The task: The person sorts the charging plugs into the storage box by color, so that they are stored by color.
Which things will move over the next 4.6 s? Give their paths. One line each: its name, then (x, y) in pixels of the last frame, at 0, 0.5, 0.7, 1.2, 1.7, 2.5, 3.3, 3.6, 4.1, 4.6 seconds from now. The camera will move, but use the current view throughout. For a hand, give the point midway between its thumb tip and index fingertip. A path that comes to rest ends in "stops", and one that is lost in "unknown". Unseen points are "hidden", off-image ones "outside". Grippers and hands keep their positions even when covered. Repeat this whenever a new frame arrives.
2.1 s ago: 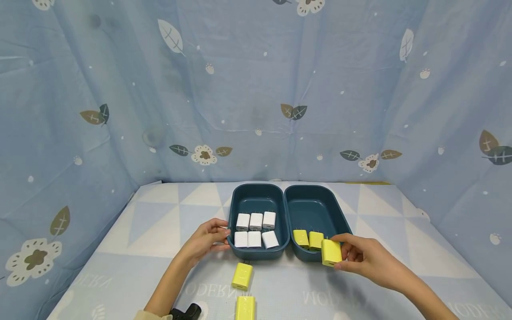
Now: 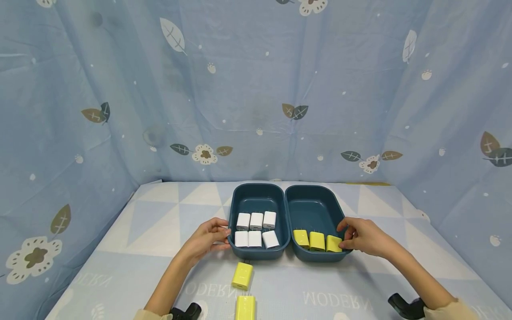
yellow charging plug: (246, 308) (246, 308) (246, 308) (246, 308) (246, 308) (248, 309) (281, 300) (296, 282) (310, 253) (315, 232)
right hand: (336, 240) (321, 249) (309, 260) (277, 292) (249, 314) (246, 314) (278, 304) (293, 286) (311, 255) (314, 232)

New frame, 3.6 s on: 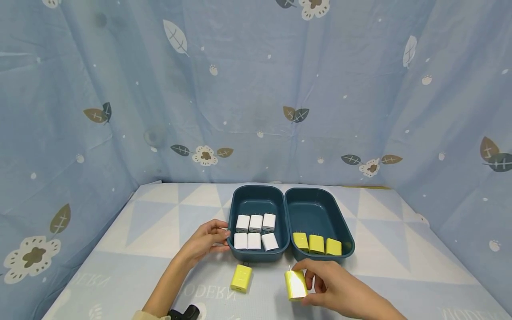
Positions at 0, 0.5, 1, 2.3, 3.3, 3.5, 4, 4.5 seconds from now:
yellow charging plug: (296, 284) (310, 255) (315, 234) (306, 221) (302, 222) stops
right hand: (293, 289) (311, 258) (314, 235) (306, 220) (302, 220) (303, 220) (297, 222) (278, 235)

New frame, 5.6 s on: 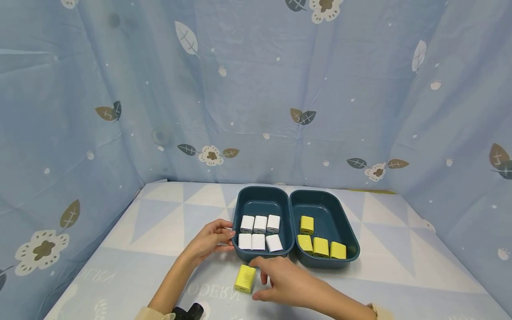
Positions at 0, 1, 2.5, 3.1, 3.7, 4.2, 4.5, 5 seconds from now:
yellow charging plug: (246, 278) (245, 279) (285, 281) (315, 254) (328, 232) (328, 225) (327, 223) (325, 221)
right hand: (248, 284) (242, 282) (283, 284) (314, 256) (328, 234) (327, 225) (326, 224) (324, 221)

